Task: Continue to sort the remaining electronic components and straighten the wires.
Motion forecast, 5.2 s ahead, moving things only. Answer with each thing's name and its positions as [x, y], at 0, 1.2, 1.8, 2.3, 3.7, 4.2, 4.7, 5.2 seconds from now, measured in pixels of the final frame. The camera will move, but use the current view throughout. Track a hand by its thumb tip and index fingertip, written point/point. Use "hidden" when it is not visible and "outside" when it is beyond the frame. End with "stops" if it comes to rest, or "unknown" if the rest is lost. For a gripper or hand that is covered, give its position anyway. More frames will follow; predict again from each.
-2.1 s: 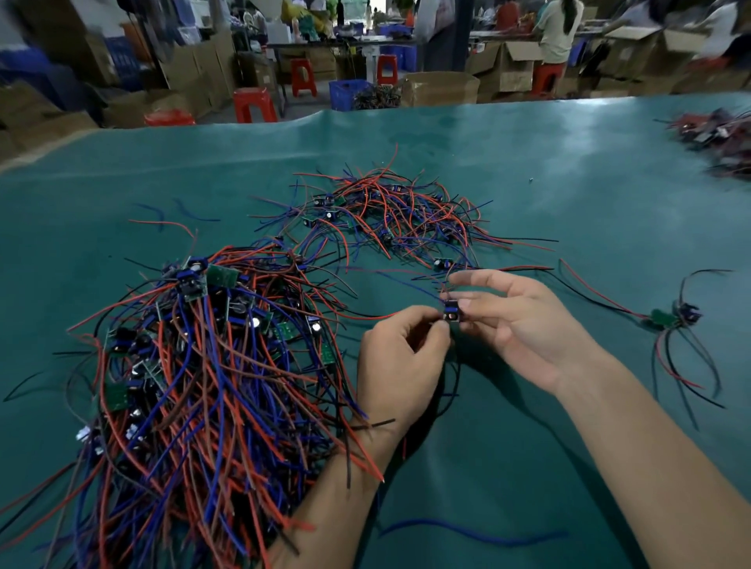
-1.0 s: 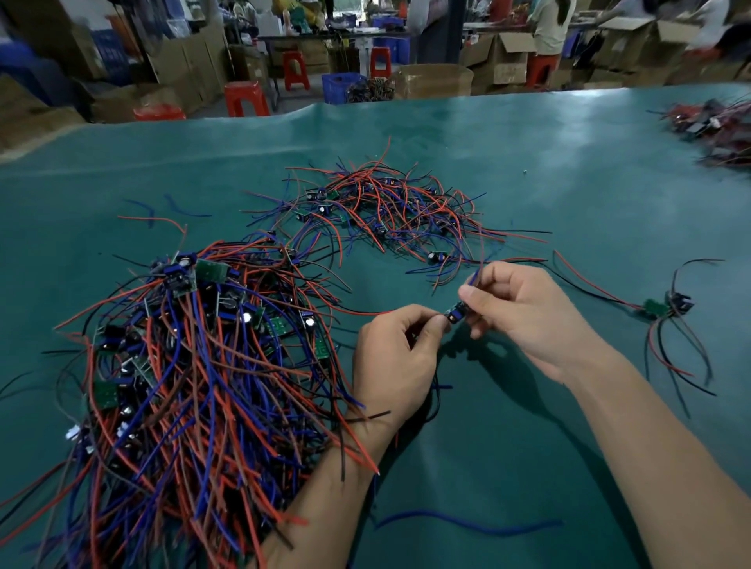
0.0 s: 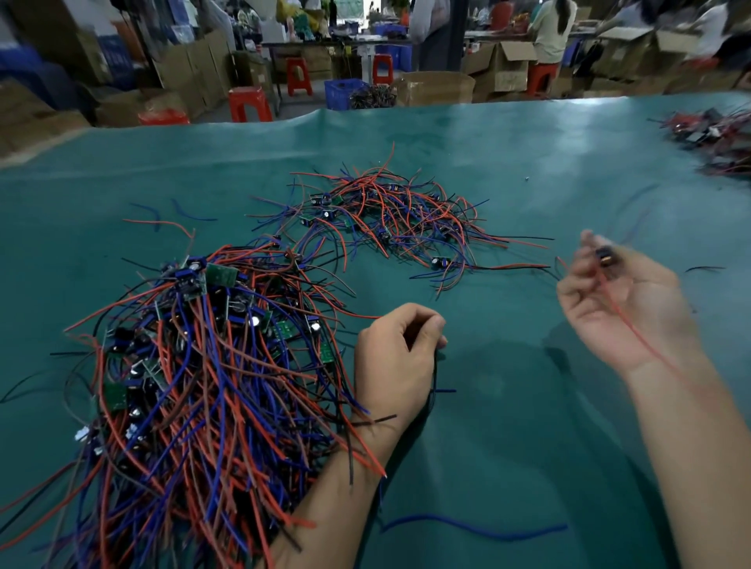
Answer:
small circuit board with wires: [604, 255] hidden [637, 324] stops
small circuit board with wires: [441, 263] [442, 261] [529, 51] [440, 305] [433, 295] [508, 106] [170, 258] [170, 258]
left hand: [436, 318]/[441, 329] [417, 313]/[429, 310] [406, 303]/[426, 309] [436, 314]/[439, 315] [415, 303]/[421, 317] [433, 310]/[438, 319] [425, 315]/[432, 314] [419, 306]/[429, 313]
right hand: [586, 244]/[581, 236] [437, 261]/[444, 258] [534, 39]/[537, 29] [441, 322]/[424, 293] [503, 254]/[503, 266] [469, 101]/[464, 127] [413, 208]/[413, 205] [482, 242]/[484, 240]

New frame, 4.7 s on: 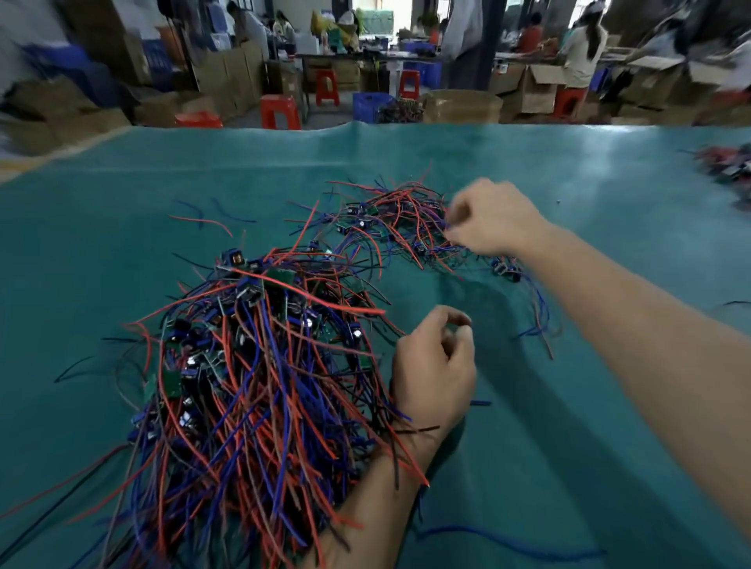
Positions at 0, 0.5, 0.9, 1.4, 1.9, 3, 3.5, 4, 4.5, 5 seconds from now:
small circuit board with wires: [501, 267] [513, 260] [470, 315] [476, 327] [460, 329] [463, 314] [585, 207] hidden hidden hidden
small circuit board with wires: [514, 273] [514, 273] [514, 273] [514, 273] [514, 273] [514, 273] [514, 273] [514, 273] [519, 281] [474, 324]
left hand: [465, 329]/[470, 329] [460, 320]/[468, 327] [470, 313]/[475, 331] [475, 335]/[475, 337] [452, 337]/[459, 337] [455, 327]/[465, 318] [475, 325]/[482, 346] [473, 328]/[477, 339] [467, 314]/[473, 328] [469, 339]/[476, 328]
right hand: [454, 224]/[453, 221] [518, 261]/[519, 259] [480, 337]/[488, 326] [475, 321]/[477, 331] [553, 291]/[550, 294] [497, 295]/[490, 325] [564, 168]/[563, 188] [468, 233]/[470, 224] [514, 293]/[511, 283] [482, 334]/[479, 328]

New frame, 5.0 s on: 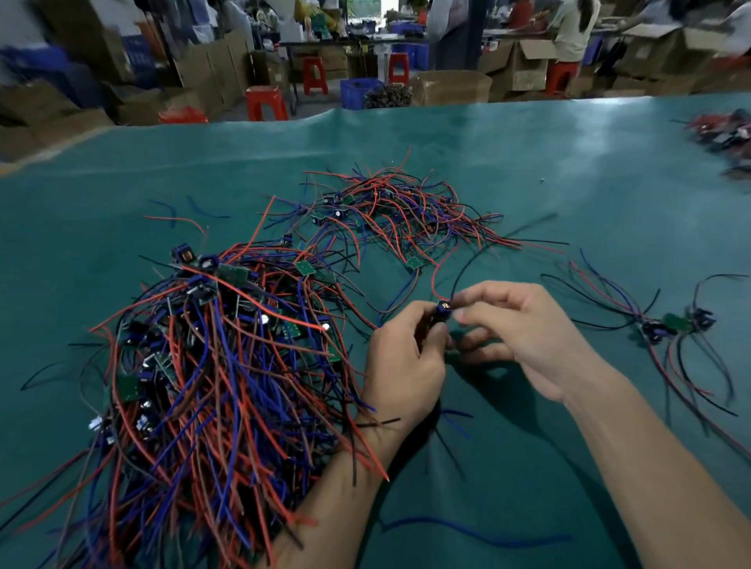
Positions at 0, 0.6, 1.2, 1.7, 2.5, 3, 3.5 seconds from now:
small circuit board with wires: [441, 311] [458, 305] [431, 287] [542, 169] [208, 265] stops
small circuit board with wires: [414, 262] [414, 262] [414, 262] [414, 262] [432, 258] [495, 271] [509, 284]
left hand: [440, 326]/[448, 315] [451, 325]/[459, 342] [423, 310]/[442, 315] [457, 323]/[463, 343] [429, 323]/[438, 319] [395, 290]/[401, 294] [436, 306]/[439, 320]
right hand: [453, 321]/[446, 314] [461, 292]/[463, 298] [525, 271]/[522, 289] [540, 159]/[534, 179] [428, 268]/[435, 259] [505, 274]/[484, 266] [517, 287]/[499, 277]

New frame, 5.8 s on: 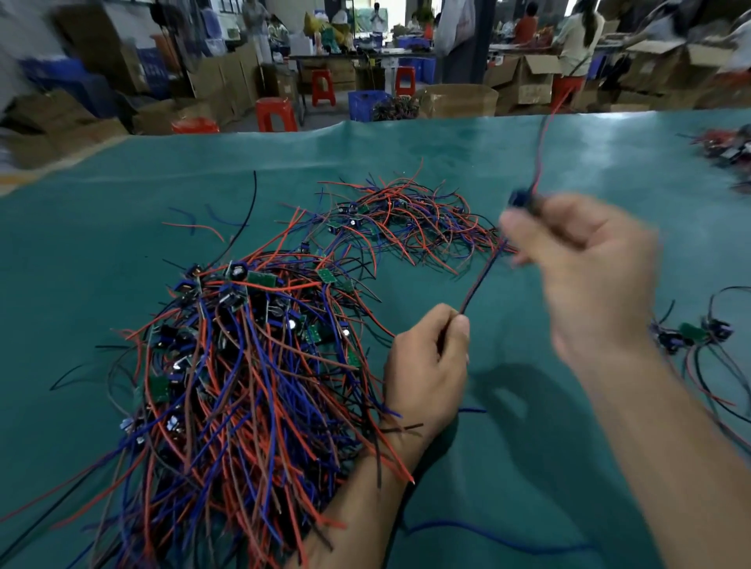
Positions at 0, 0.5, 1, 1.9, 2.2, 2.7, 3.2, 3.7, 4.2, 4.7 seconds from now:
small circuit board with wires: hidden hidden [433, 254] [493, 297] [477, 312] [463, 316] [493, 334] [462, 311] [581, 110] hidden
left hand: [462, 317]/[454, 345] [449, 311]/[452, 330] [444, 308]/[448, 317] [475, 342]/[483, 335] [471, 328]/[478, 321] [456, 325]/[462, 337] [481, 341]/[477, 350] [450, 318]/[458, 333] [470, 328]/[473, 337] [438, 320]/[440, 331]
right hand: [501, 208]/[518, 194] [315, 178]/[313, 169] [424, 250]/[438, 257] [480, 305]/[478, 301] [477, 302]/[456, 295] [468, 308]/[460, 308] [522, 277]/[521, 286] [480, 293]/[476, 311] [553, 111]/[532, 141] [373, 278]/[370, 275]

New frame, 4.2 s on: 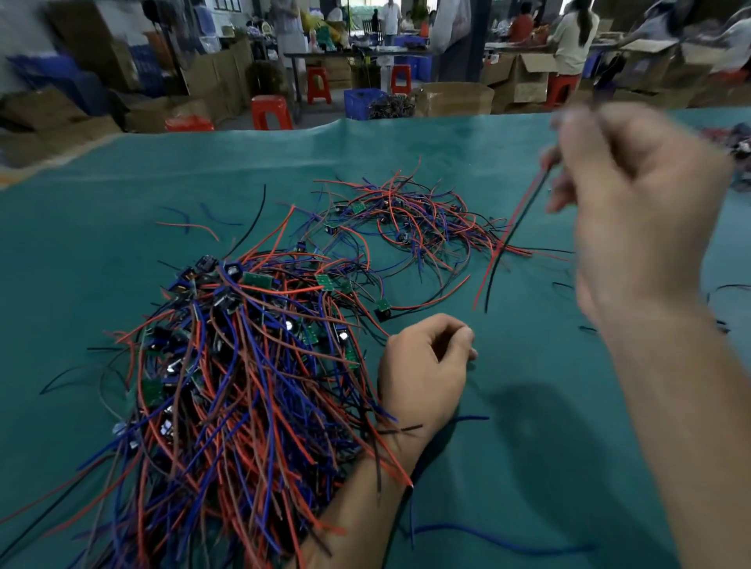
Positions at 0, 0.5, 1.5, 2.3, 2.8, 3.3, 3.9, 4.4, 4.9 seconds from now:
small circuit board with wires: [383, 310] [385, 309] [446, 304] [461, 318] [476, 329] [502, 273] hidden hidden hidden
left hand: [468, 328]/[472, 338] [436, 321]/[438, 332] [434, 327]/[443, 332] [467, 327]/[469, 342] [465, 333]/[469, 346] [468, 331]/[468, 343] [454, 329]/[459, 335] [448, 334]/[458, 330] [442, 327]/[449, 323]
right hand: [553, 109]/[531, 140] [371, 278]/[367, 275] [435, 302]/[444, 303] [453, 301]/[456, 308] [595, 251]/[583, 261] [493, 273]/[495, 284] [315, 199]/[343, 222] [430, 273]/[441, 270] [478, 287]/[502, 297]

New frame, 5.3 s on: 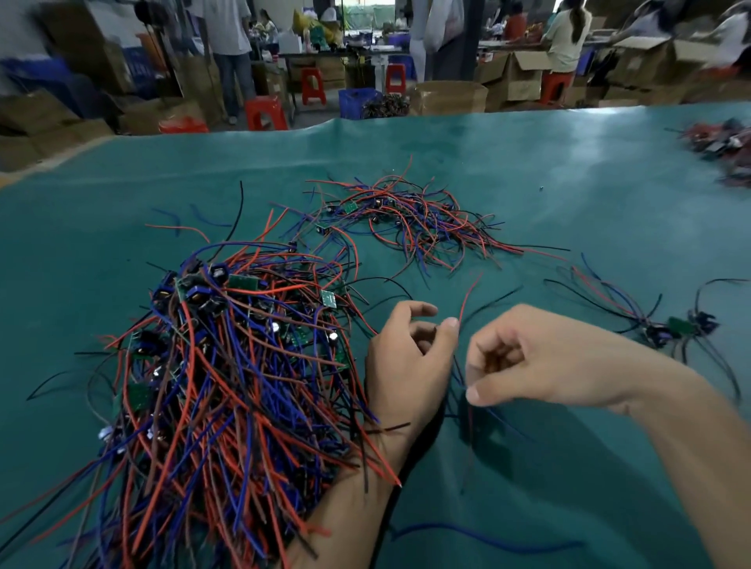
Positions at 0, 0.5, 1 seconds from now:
small circuit board with wires: [469, 397] [442, 323] [452, 315]
left hand: [451, 315]/[437, 316] [435, 327]/[422, 293] [446, 330]/[456, 332]
right hand: [467, 402]/[479, 400] [453, 321]/[457, 325] [459, 307]/[452, 310]

